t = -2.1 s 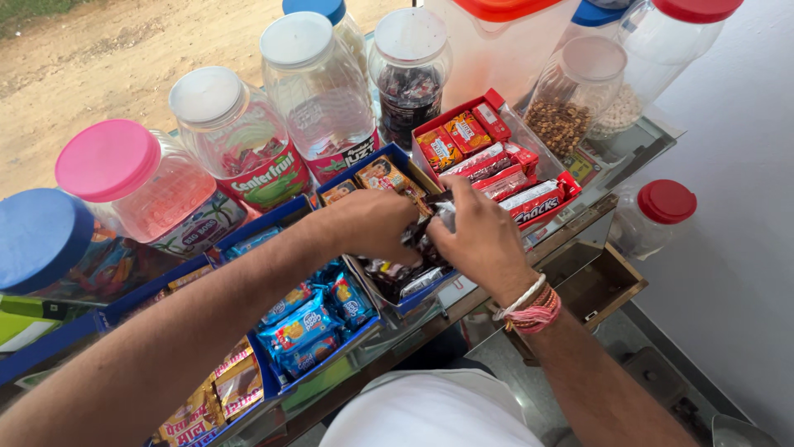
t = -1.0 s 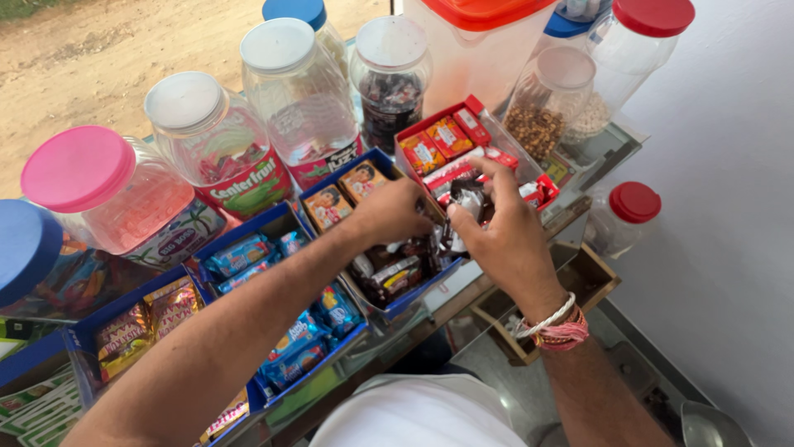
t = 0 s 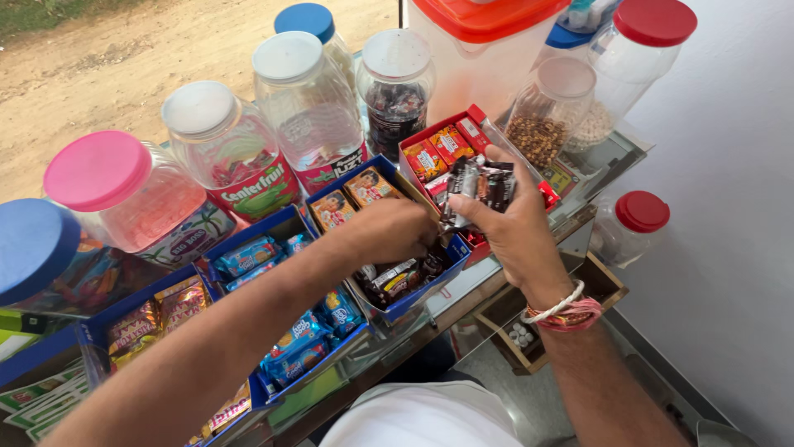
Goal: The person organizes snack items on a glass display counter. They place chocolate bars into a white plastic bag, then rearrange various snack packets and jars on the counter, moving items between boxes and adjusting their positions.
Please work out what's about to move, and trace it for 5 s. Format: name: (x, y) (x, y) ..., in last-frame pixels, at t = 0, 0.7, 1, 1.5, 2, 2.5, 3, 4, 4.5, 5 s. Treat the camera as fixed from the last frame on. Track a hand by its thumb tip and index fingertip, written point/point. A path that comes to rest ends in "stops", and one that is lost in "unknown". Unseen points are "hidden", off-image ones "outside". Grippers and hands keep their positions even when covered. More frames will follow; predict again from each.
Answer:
bunch of dark brown snack packets: (479, 190) (480, 195) (477, 196) (460, 205) (469, 203) (469, 187) (422, 176) (282, 242) (256, 260) (238, 278)
yellow Parle-G biscuit packet: hidden hidden hidden hidden hidden hidden hidden hidden (392, 226) (373, 226)
left hand: (419, 248)/(425, 239) (424, 262)/(423, 241) (418, 235)/(420, 204) (390, 269)/(375, 249) (393, 239)/(377, 223) (410, 215)/(409, 186) (360, 158)/(381, 172) (256, 210)/(297, 202) (210, 233)/(268, 207) (188, 260)/(263, 218)
right hand: (456, 199)/(484, 152) (456, 206)/(484, 156) (457, 205)/(485, 158) (439, 217)/(463, 171) (450, 211)/(468, 169) (451, 195)/(465, 156) (414, 185)/(409, 172) (324, 161)/(313, 163) (342, 262)/(349, 257) (360, 222)/(375, 201)

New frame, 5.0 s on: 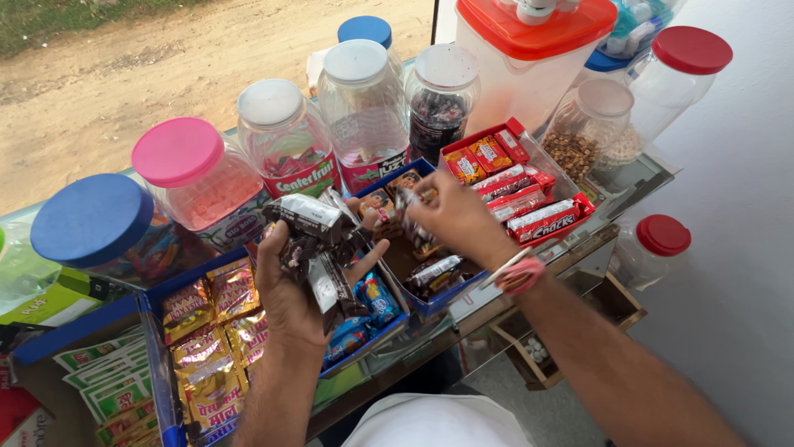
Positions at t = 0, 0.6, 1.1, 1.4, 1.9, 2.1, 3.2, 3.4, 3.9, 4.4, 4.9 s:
bunch of dark brown snack packets: (315, 246) (316, 239) (283, 240) (286, 234) (284, 233) (285, 232) (292, 233) (293, 233) (299, 230) stops
yellow Parle-G biscuit packet: (418, 217) (425, 235) (414, 228) (405, 233) (406, 231) (406, 231) (403, 243) (404, 240) (396, 252) stops
yellow Parle-G biscuit packet: hidden hidden hidden hidden hidden hidden (429, 208) (429, 208) (423, 228) stops
left hand: (278, 224)/(336, 195) (252, 233)/(298, 193) (216, 235)/(267, 192) (221, 230)/(272, 191) (219, 226)/(270, 188) (219, 228)/(271, 190) (228, 228)/(286, 191) (230, 228)/(282, 193) (241, 221)/(289, 187) (239, 225)/(293, 190) (243, 224)/(297, 190)
right hand: (412, 210)/(424, 192) (409, 194)/(406, 195) (413, 241)/(436, 213) (408, 256)/(429, 212) (415, 257)/(428, 226) (420, 245)/(425, 220) (402, 266)/(422, 230) (401, 263)/(420, 229) (419, 245)/(443, 199) (417, 245)/(431, 217) (424, 239)/(423, 223)

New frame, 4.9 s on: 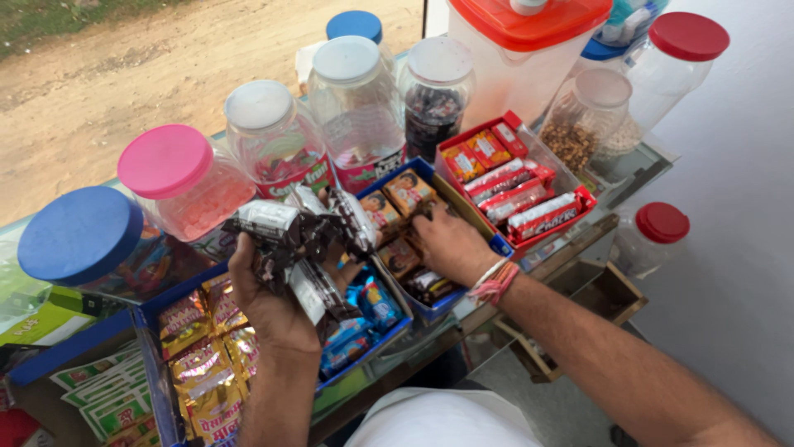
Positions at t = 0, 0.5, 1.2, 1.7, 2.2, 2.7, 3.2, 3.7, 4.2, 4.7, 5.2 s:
bunch of dark brown snack packets: (301, 247) (296, 249) (289, 249) (284, 253) (283, 251) (289, 249) (285, 252) stops
yellow Parle-G biscuit packet: (421, 228) (420, 231) (420, 238) (397, 254) (397, 256) (397, 256) (397, 256) hidden hidden hidden hidden
yellow Parle-G biscuit packet: (453, 222) (453, 222) (453, 222) (453, 222) (448, 217) (443, 213) (430, 233) (400, 253) (399, 255) (401, 252) (393, 247)
left hand: (239, 240)/(294, 201) (233, 243)/(288, 204) (225, 246)/(278, 206) (219, 252)/(274, 209) (216, 250)/(273, 206) (226, 246)/(281, 205) (222, 248)/(277, 206) (208, 255)/(268, 211) (219, 253)/(277, 209) stops
right hand: (425, 242)/(424, 227) (418, 262)/(424, 237) (437, 248)/(418, 218) (400, 263)/(403, 225) (439, 233)/(446, 220) (457, 233)/(444, 224) (437, 251)/(419, 215) (408, 276)/(404, 224) (417, 273)/(398, 229) (398, 210)/(428, 254) (404, 237)/(412, 246)

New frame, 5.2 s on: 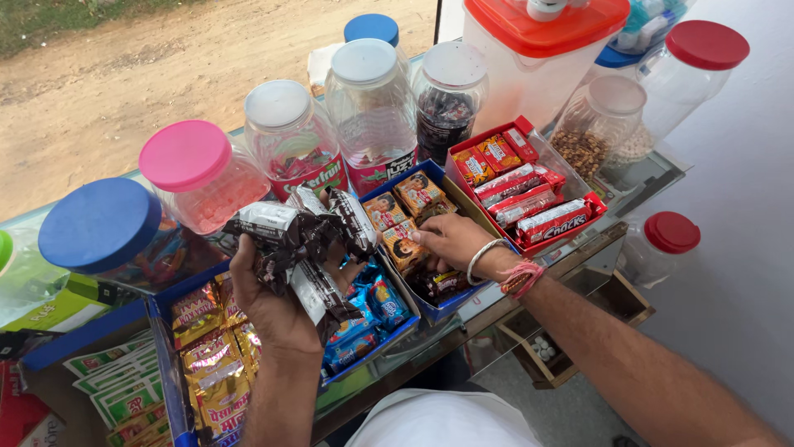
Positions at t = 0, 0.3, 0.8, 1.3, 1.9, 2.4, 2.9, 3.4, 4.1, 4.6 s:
bunch of dark brown snack packets: (301, 246) (310, 240) (313, 242) (303, 244) (308, 242) (317, 244) (319, 242) (318, 236) (314, 231) (308, 235)
dark brown snack packet with yellow stripe: (444, 284) (444, 284) (444, 284) (444, 284) (444, 284) (444, 284) (442, 278) (440, 274) (467, 244) (460, 224)
left hand: (239, 240)/(295, 201) (249, 233)/(302, 195) (251, 235)/(305, 197) (242, 238)/(301, 199) (250, 235)/(304, 197) (257, 235)/(309, 199) (260, 233)/(313, 197) (261, 228)/(311, 193) (258, 225)/(305, 191) (246, 229)/(299, 193)
right hand: (417, 236)/(423, 246) (408, 246)/(407, 254) (455, 212)/(457, 214) (445, 208)/(447, 209) (450, 208)/(454, 213) (441, 252)/(446, 241) (454, 299)/(439, 265) (458, 299)/(448, 268) (488, 265)/(489, 242) (469, 248)/(490, 229)

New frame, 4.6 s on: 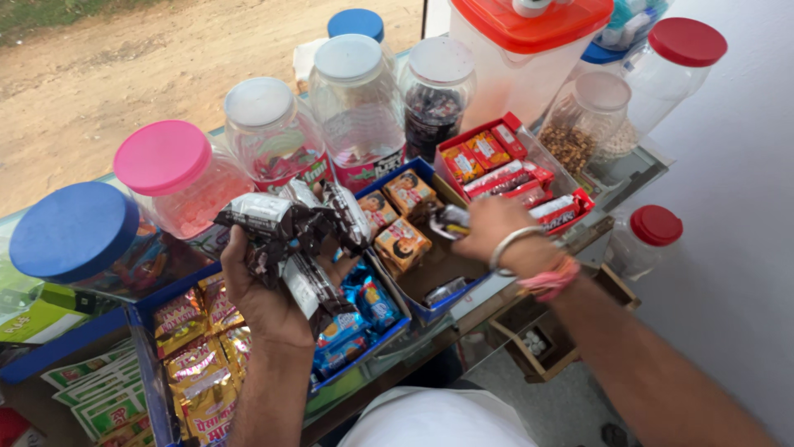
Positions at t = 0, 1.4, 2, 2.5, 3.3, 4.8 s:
yellow Parle-G biscuit packet: (402, 245) (402, 245) (402, 245) (402, 245) (422, 235) (391, 246)
dark brown snack packet with yellow stripe: (449, 222) (432, 251) (421, 244) stops
dark brown snack packet: (445, 292) (445, 292) (445, 292) (429, 280) (453, 232) (438, 280)
right hand: (459, 245)/(479, 226) (445, 234)/(459, 228) (450, 234)/(445, 223) (449, 288)/(435, 268) (448, 244)/(467, 223) (409, 257)/(395, 221)

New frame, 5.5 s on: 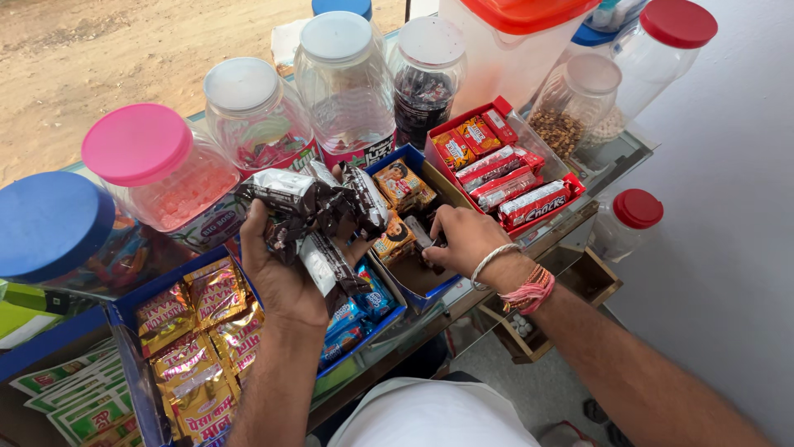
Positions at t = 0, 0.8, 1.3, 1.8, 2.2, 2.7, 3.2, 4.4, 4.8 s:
bunch of dark brown snack packets: (313, 217) (312, 216) (312, 216) (311, 216) (311, 217) (318, 216) (336, 218) (334, 220) (329, 222)
dark brown snack packet: (437, 255) (422, 280) (431, 273) (421, 277) (418, 276) stops
left hand: (253, 207)/(302, 177) (249, 205)/(304, 176) (251, 204)/(307, 174) (251, 205)/(304, 174) (249, 206)/(306, 174) (257, 205)/(315, 175) (282, 202)/(332, 178) (279, 201)/(327, 170) (277, 203)/(325, 169)
right hand: (429, 255)/(444, 234) (409, 276)/(431, 260) (427, 264)/(437, 250) (418, 268)/(443, 261) (419, 281)/(429, 268) (429, 292)/(430, 272) (447, 213)/(449, 221) (425, 244)/(441, 213) (433, 263)/(449, 236)

